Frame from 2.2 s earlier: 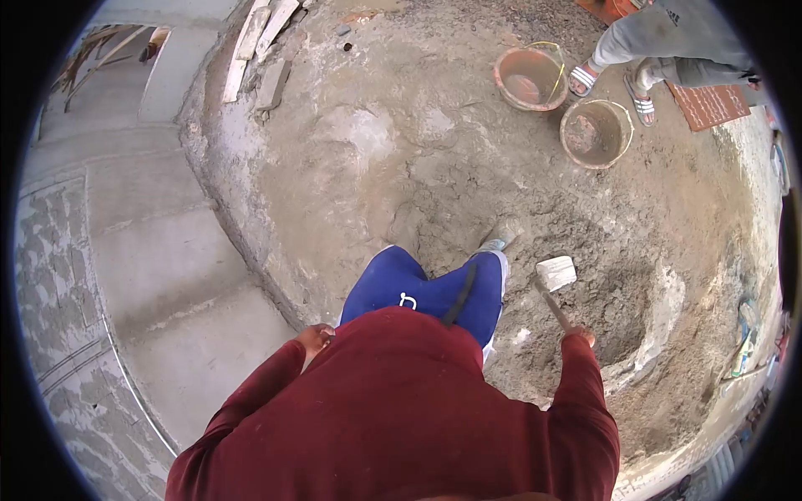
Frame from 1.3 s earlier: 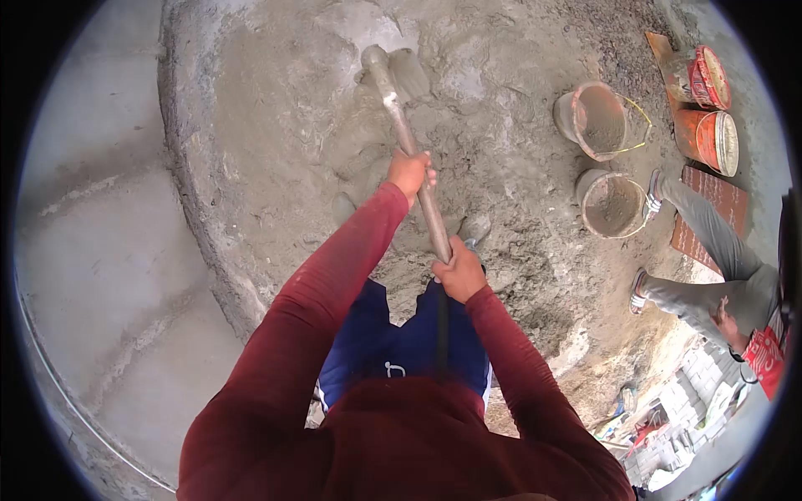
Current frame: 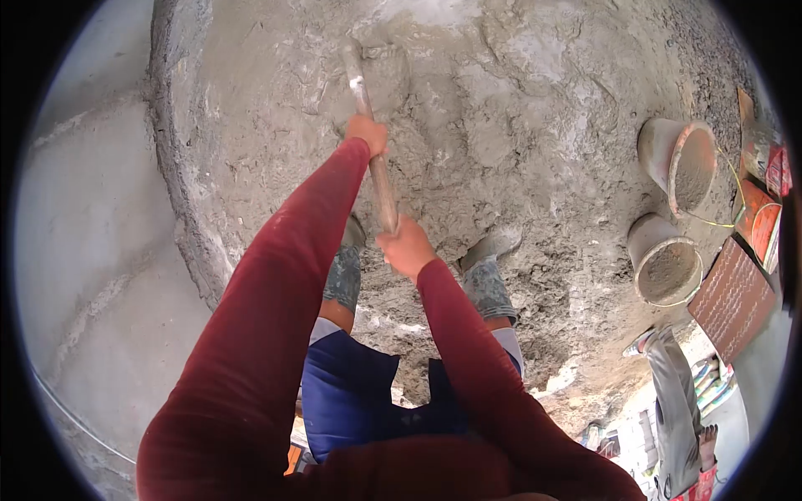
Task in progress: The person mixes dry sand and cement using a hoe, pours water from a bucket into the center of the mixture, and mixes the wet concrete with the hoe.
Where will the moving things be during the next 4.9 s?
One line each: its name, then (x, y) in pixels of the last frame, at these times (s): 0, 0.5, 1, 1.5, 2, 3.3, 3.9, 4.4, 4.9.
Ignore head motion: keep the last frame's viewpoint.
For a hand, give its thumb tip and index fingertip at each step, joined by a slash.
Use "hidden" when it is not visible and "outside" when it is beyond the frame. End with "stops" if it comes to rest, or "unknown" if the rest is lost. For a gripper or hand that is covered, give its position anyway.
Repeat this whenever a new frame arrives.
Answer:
hoe with wooden handle: (363, 106) (354, 192) (331, 162) (467, 201) (560, 59) (473, 169) (429, 86) (500, 222) (749, 398)
left hand: (379, 125)/(373, 134) (385, 232)/(371, 225) (361, 191)/(349, 182) (506, 303)/(489, 269) (547, 103)/(537, 93) (485, 228)/(469, 214) (467, 138)/(456, 131) (491, 229)/(487, 233) (737, 279)/(735, 279)
right hand: (381, 233)/(391, 229) (398, 357)/(404, 341) (359, 257)/(361, 254) (480, 392)/(482, 374) (522, 143)/(521, 141) (462, 301)/(462, 296) (438, 330)/(455, 305) (460, 358)/(457, 356) unknown

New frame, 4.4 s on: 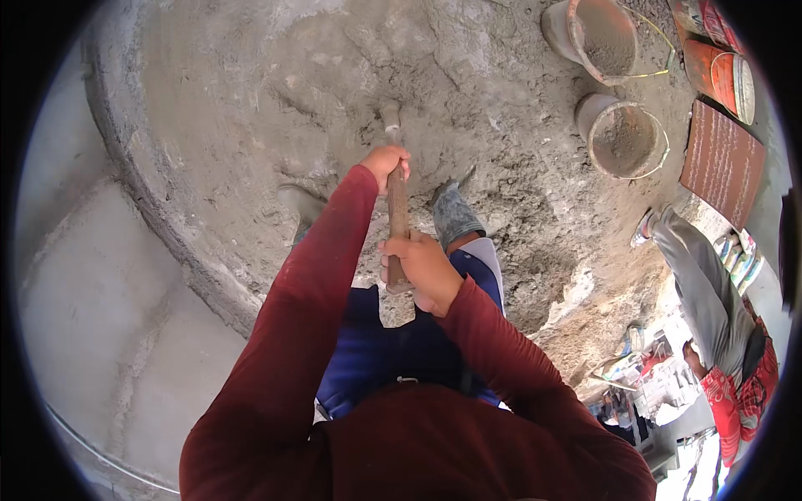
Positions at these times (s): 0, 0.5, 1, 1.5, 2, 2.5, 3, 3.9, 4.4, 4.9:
hoe with wooden handle: (395, 140) (670, 160) (664, 86) (660, 1) (457, 142) (628, 171) (654, 100) (363, 101) (405, 154) (683, 234)
left hand: (409, 152)/(406, 157) (609, 76)/(601, 75) (654, 103)/(650, 100) (674, 58)/(664, 41) (455, 181)/(451, 186) (591, 106)/(582, 112) (649, 139)/(642, 128) (376, 146)/(368, 149) (415, 162)/(415, 165) (670, 241)/(666, 242)
right hand: (383, 246)/(386, 248) (749, 392)/(704, 382) (585, 208)/(597, 197) (566, 190)/(575, 169) (422, 213)/(414, 212) (704, 269)/(680, 277) (566, 226)/(581, 218) (358, 216)/(360, 212) (419, 243)/(419, 249) (635, 401)/(636, 387)

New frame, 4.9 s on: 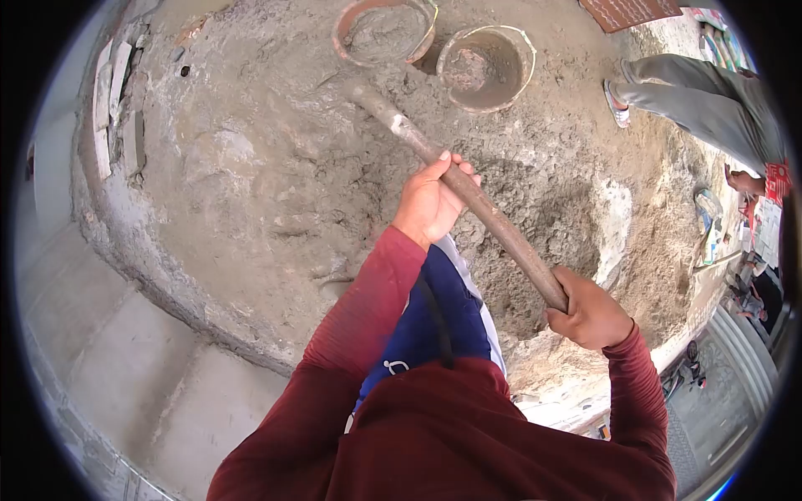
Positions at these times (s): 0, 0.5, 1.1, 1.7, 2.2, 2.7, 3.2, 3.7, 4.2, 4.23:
hoe with wooden handle: (424, 148) (455, 121) (255, 167) (357, 219) (388, 182) (467, 140) (290, 140) (367, 175) (503, 153) (511, 152)
left hand: (447, 153)/(450, 156) (497, 153)/(491, 136) (278, 177)/(278, 179) (388, 239)/(380, 237) (404, 180)/(408, 178) (507, 168)/(498, 145) (313, 157)/(309, 159) (391, 195)/(388, 194) (518, 171)/(521, 170) (535, 175)/(537, 174)
right hand: (548, 308)/(552, 291) (518, 243)/(527, 227) (285, 220)/(288, 219) (373, 269)/(374, 269) (487, 299)/(489, 294) (548, 243)/(550, 229) (320, 204)/(322, 204) (370, 217)/(370, 217) (585, 305)/(583, 296) (591, 300)/(590, 291)

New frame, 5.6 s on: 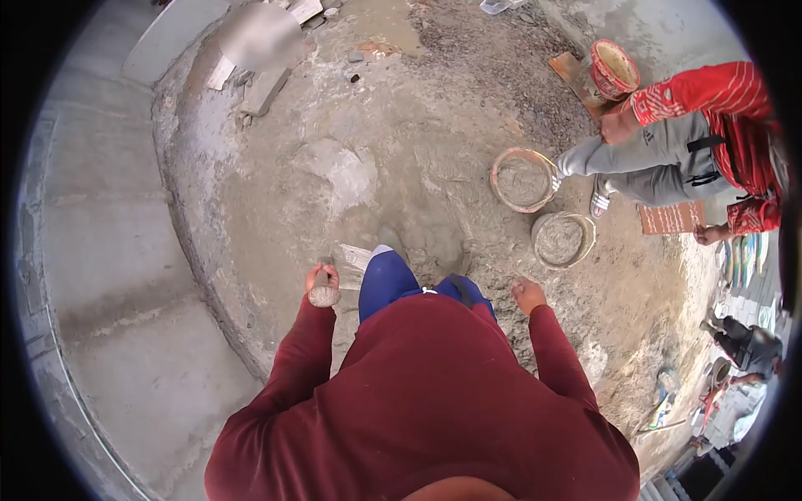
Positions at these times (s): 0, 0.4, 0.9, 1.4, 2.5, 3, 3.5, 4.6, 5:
hoe with wooden handle: (331, 278) (312, 286) (309, 227) (412, 142) (474, 150) (535, 192) (549, 249) (501, 293) (501, 293)
left hand: (319, 261)/(321, 263) (297, 261)/(297, 264) (303, 216)/(302, 218) (420, 138)/(418, 139) (494, 134)/(493, 134) (561, 165)/(550, 168) (572, 237)/(564, 234) (502, 292)/(507, 284) (226, 352)/(263, 373)
right hand: (514, 288)/(517, 284) (519, 308)/(517, 306) (481, 307)/(478, 305) (484, 290)/(481, 288) (307, 260)/(308, 260) (344, 303)/(345, 302) (255, 250)/(257, 248) (301, 294)/(303, 290) (278, 227)/(281, 223)

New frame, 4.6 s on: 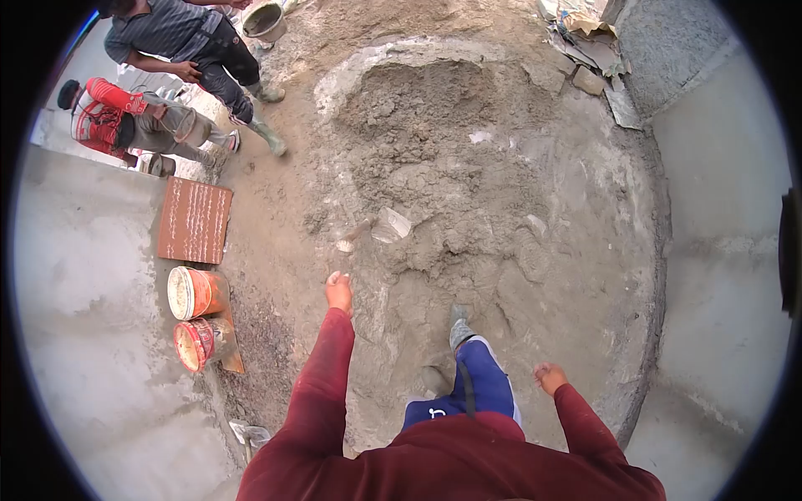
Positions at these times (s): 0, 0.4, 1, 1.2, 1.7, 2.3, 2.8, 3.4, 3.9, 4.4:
left hand: (345, 272)/(341, 270) outside unknown
right hand: (536, 373)/(533, 374) (511, 430)/(509, 429) (531, 433)/(533, 429) (546, 422)/(543, 420) (561, 421)/(561, 418) (553, 424)/(553, 419) (551, 429)/(551, 424) (552, 430)/(551, 427) (557, 429)/(557, 427) (559, 427)/(558, 424)

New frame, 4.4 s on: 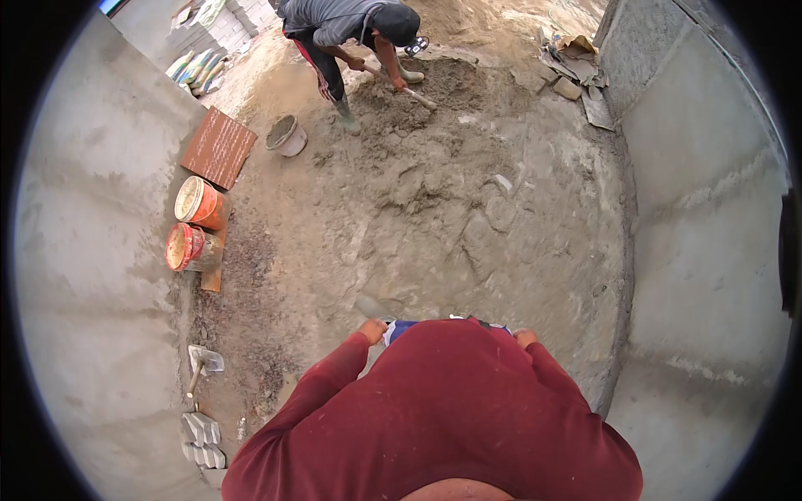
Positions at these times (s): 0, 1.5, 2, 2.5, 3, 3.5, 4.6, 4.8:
left hand: (387, 325)/(386, 331) (464, 317)/(470, 325) (465, 317)/(473, 322) (466, 315)/(475, 321) (465, 318)/(473, 324) (461, 309)/(467, 320) (464, 294)/(474, 303) (462, 296)/(470, 307)
right hand: (512, 338)/(511, 338) (440, 370)/(422, 363) (445, 368)/(427, 361) (448, 365)/(430, 360) (445, 367)/(425, 363) (444, 360)/(426, 358) (447, 340)/(431, 336) (448, 342)/(431, 339)

